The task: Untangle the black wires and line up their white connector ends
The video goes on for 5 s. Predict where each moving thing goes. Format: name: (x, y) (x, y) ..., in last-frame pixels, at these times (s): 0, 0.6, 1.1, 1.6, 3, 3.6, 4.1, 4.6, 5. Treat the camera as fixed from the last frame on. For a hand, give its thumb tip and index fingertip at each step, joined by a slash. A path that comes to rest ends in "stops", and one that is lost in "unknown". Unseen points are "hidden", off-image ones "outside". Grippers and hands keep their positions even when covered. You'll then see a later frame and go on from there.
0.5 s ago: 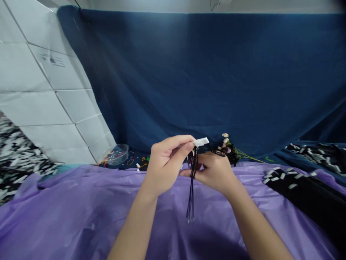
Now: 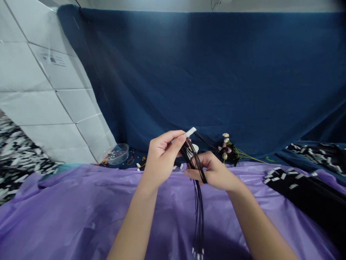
bundle of black wires with white connectors: (196, 163) (196, 162) (191, 160) (188, 162) (174, 160) (193, 160) (195, 160) (195, 161) (195, 158)
left hand: (186, 136)/(190, 136) (182, 134)/(185, 137) (179, 133)/(181, 133) (175, 131)/(178, 132) (171, 130)/(174, 135) (183, 135)/(184, 140) (182, 136)/(190, 135) (190, 144)/(193, 136) (182, 139)/(182, 131)
right hand: (183, 177)/(200, 179) (186, 163)/(191, 174) (183, 175)/(196, 167) (185, 161)/(194, 159) (184, 183)/(183, 158) (224, 132)/(221, 156) (221, 132)/(224, 155) (221, 131)/(221, 140) (221, 134)/(224, 134)

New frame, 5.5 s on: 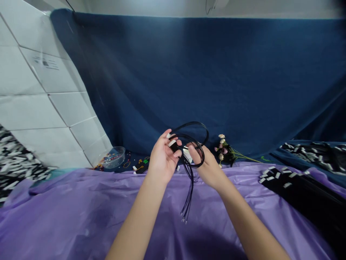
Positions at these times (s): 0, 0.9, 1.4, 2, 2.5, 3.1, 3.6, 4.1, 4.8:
bundle of black wires with white connectors: (188, 153) (200, 168) (190, 159) (189, 157) (192, 158) (185, 157) (193, 160) (197, 163) (197, 163)
left hand: (172, 139)/(170, 129) (196, 152)/(198, 152) (181, 139)/(185, 139) (182, 140)/(184, 137) (182, 140)/(184, 138) (178, 142)/(180, 139) (186, 144)/(187, 142) (187, 146)/(190, 144) (188, 148)/(190, 145)
right hand: (189, 149)/(186, 150) (201, 142)/(204, 155) (194, 150)/(198, 157) (191, 158)/(189, 158) (194, 154)/(196, 154) (269, 124)/(257, 124) (210, 152)/(208, 152) (212, 150)/(210, 153) (212, 150)/(210, 152)

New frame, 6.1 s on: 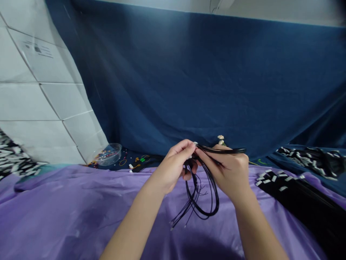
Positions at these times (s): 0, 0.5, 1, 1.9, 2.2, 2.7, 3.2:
bundle of black wires with white connectors: (201, 170) (202, 171) (201, 171) (195, 164) (194, 161) (195, 161) (196, 158)
left hand: (197, 142)/(196, 153) (199, 142)/(197, 153) (198, 143)/(197, 153) (185, 136)/(187, 144) (181, 134)/(183, 142) stops
right hand: (200, 153)/(195, 150) (202, 155)/(196, 147) (201, 154)/(194, 147) (216, 148)/(218, 138) (218, 152)/(219, 150) (198, 163)/(200, 170) (195, 162)/(192, 163)

